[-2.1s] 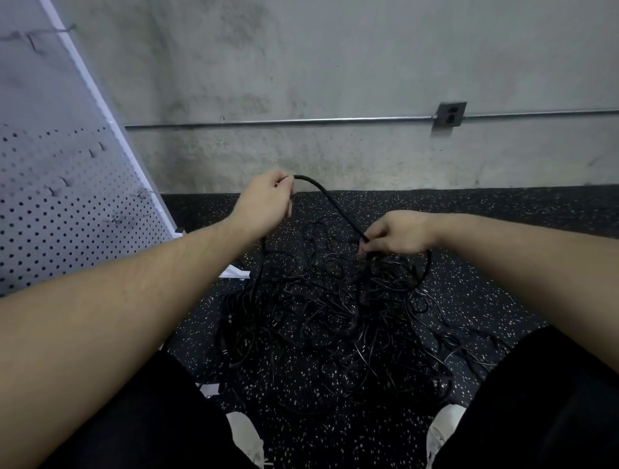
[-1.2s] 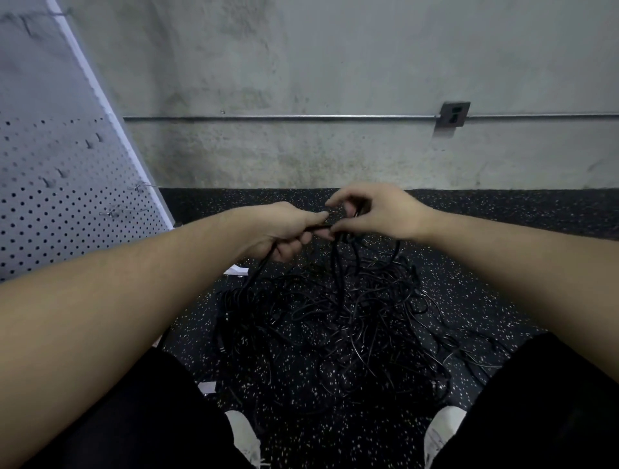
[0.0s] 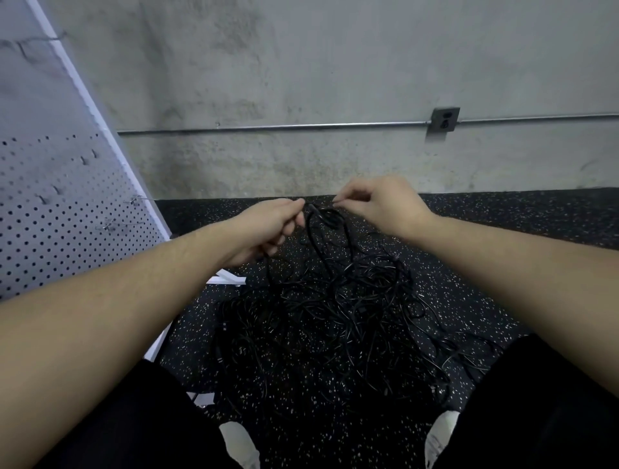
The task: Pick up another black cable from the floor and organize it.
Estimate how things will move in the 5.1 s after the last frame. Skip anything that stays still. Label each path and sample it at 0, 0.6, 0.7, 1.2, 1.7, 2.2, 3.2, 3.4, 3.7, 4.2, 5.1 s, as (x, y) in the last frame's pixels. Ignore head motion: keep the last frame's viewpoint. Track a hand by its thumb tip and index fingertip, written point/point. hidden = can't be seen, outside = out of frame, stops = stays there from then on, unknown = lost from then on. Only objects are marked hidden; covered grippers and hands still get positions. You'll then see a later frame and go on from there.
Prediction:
black power cable: (324, 213) (322, 211) (318, 211) (313, 214) (320, 190) (317, 197) (324, 184) (325, 196) (329, 196) (327, 199) (375, 200)
left hand: (303, 199)/(302, 221) (295, 197)/(302, 217) (289, 195)/(296, 215) (278, 190)/(283, 207) (281, 173)/(295, 181) (268, 192)/(283, 195) (320, 215)/(311, 237) (314, 210)/(308, 231) (319, 194)/(323, 214) (360, 241)/(369, 237) (370, 211)/(371, 234)
right hand: (335, 206)/(332, 202) (335, 224)/(324, 202) (333, 218)/(324, 209) (319, 221)/(330, 227) (331, 228)/(348, 235) (342, 237)/(353, 225) (333, 181)/(331, 184) (340, 196)/(335, 198) (325, 184)/(339, 207) (325, 163)/(338, 180) (393, 141)/(383, 162)

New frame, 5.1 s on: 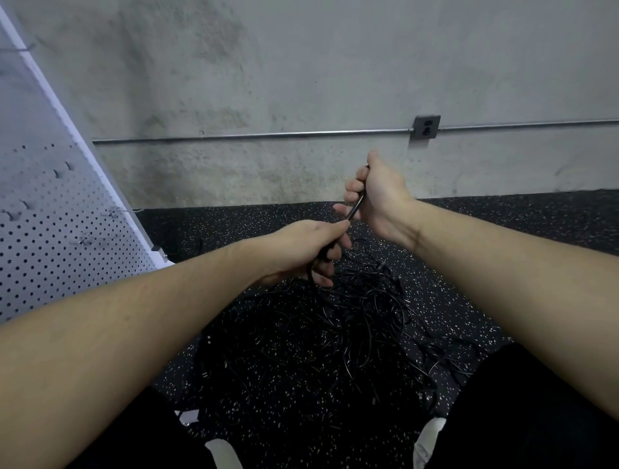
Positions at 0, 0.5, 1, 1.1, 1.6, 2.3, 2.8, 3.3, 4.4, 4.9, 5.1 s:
black power cable: (354, 211) (317, 172) (278, 177) (270, 182) (283, 202) (318, 200) (330, 199) (338, 200) (290, 178) (246, 177) (255, 193)
left hand: (349, 222)/(351, 246) (320, 178)/(325, 197) (283, 182)/(294, 190) (274, 185)/(284, 194) (287, 208)/(290, 211) (305, 190)/(316, 219) (338, 216)/(323, 233) (342, 214)/(351, 225) (304, 181)/(306, 190) (254, 178)/(256, 182) (260, 196)/(261, 196)
right hand: (371, 153)/(361, 173) (332, 248)/(312, 260) (334, 231)/(343, 246) (337, 224)/(339, 239) (338, 210)/(339, 224) (347, 180)/(354, 193) (345, 166)/(361, 172) (346, 158)/(353, 173) (305, 279)/(297, 281) (321, 244)/(331, 257) (324, 227)/(314, 239)

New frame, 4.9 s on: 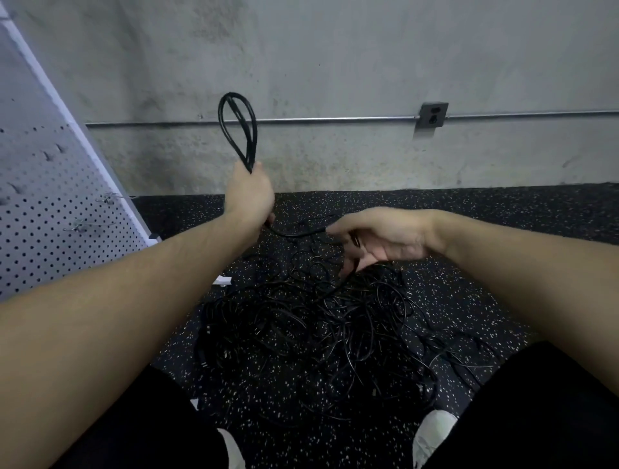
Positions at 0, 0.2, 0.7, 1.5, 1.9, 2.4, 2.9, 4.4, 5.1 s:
black power cable: (248, 162) (257, 180) (305, 193) (330, 200) (343, 191) (301, 175) (260, 171) (319, 200) (334, 190)
left hand: (256, 164)/(258, 168) (262, 183)/(263, 184) (314, 193)/(306, 220) (343, 219)/(348, 210) (360, 196)/(360, 186) (322, 180)/(332, 184) (273, 165)/(287, 164) (344, 234)/(330, 229) (364, 214)/(372, 217)
right hand: (327, 234)/(338, 248) (329, 217)/(319, 229) (343, 180)/(331, 187) (340, 155)/(351, 159) (356, 128)/(377, 134) (355, 179)/(340, 207) (343, 211)/(340, 206) (330, 159)/(338, 181) (359, 122)/(379, 152)

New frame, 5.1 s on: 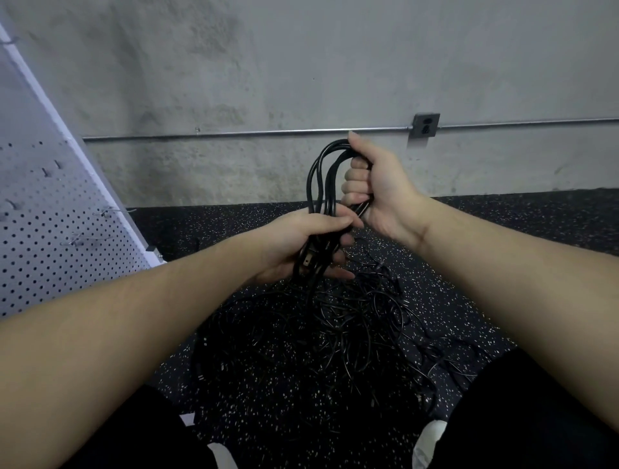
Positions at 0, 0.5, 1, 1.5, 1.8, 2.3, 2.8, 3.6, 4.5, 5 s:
black power cable: (325, 203) (284, 179) (279, 200) (317, 221) (321, 243) (313, 267) (318, 287) (287, 203) (329, 252) (323, 203)
left hand: (355, 226)/(362, 229) (305, 174)/(320, 177) (299, 199)/(310, 203) (337, 234)/(312, 257) (332, 265)/(305, 278) (309, 297)/(298, 287) (310, 316)/(307, 303) (296, 216)/(285, 208) (313, 237)/(290, 255) (314, 208)/(302, 186)
right hand: (349, 137)/(368, 166) (320, 269)/(296, 286) (315, 248)/(336, 258) (332, 241)/(350, 245) (328, 212)/(368, 217) (320, 248)/(332, 260) (316, 237)/(340, 230) (304, 227)/(316, 255) (309, 209)/(328, 209) (323, 220)/(319, 255)

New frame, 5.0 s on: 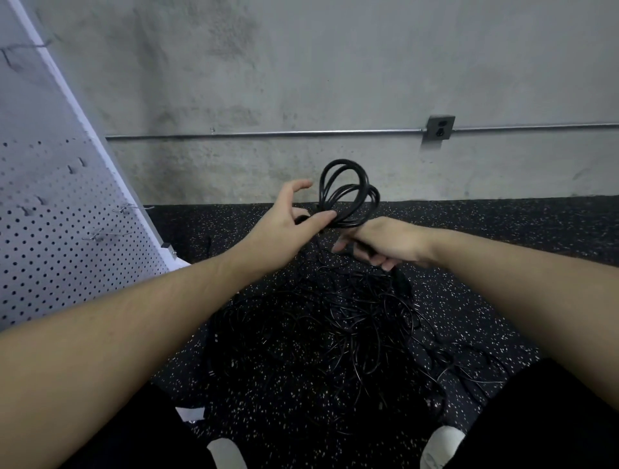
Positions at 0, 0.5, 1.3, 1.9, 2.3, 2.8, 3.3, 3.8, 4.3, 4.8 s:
black power cable: (339, 205) (294, 212) (350, 212) (307, 203) (306, 186) (315, 188) (318, 196) (314, 208) (345, 235) (306, 227)
left hand: (329, 210)/(318, 188) (288, 219)/(282, 203) (332, 218)/(327, 189) (304, 203)/(299, 211) (304, 186)/(310, 198) (308, 187)/(313, 196) (308, 199)/(312, 203) (309, 214)/(309, 224) (357, 250)/(338, 247) (310, 206)/(307, 215)
right hand: (338, 222)/(333, 256) (312, 236)/(315, 240) (341, 218)/(343, 236) (327, 234)/(330, 219) (343, 181)/(339, 180) (328, 189)/(320, 188) (315, 205)/(311, 203) (318, 224)/(301, 207) (324, 192)/(327, 203) (316, 219)/(317, 224)

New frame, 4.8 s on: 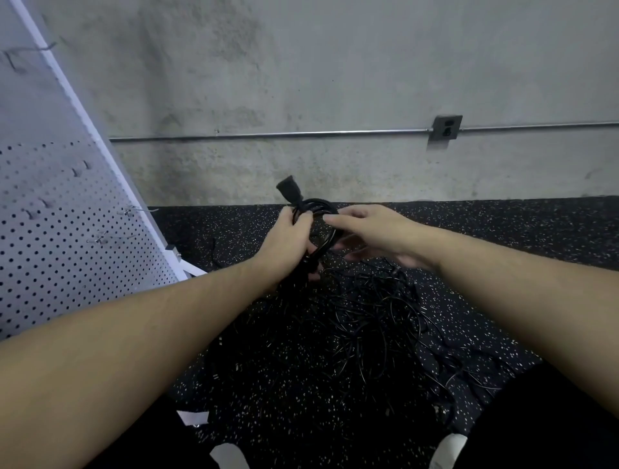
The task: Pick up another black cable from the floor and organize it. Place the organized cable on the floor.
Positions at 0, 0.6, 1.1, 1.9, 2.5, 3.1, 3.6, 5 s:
black power cable: (311, 230) (292, 264) (267, 293) (215, 334) (227, 327) (227, 327) hidden hidden
black power cable: hidden hidden hidden hidden (328, 331) (353, 325) (340, 279) (367, 177)
left hand: (316, 209)/(313, 217) (280, 215)/(288, 239) (255, 255)/(263, 264) (203, 308)/(198, 310) (290, 330)/(292, 333) (357, 333)/(355, 342) (327, 295)/(318, 312) (369, 235)/(377, 245)
right hand: (322, 222)/(323, 227) (292, 245)/(293, 242) (270, 271)/(270, 270) (275, 313)/(275, 319) (330, 332)/(328, 331) (356, 322)/(348, 322) (352, 278)/(366, 284) (363, 184)/(358, 207)

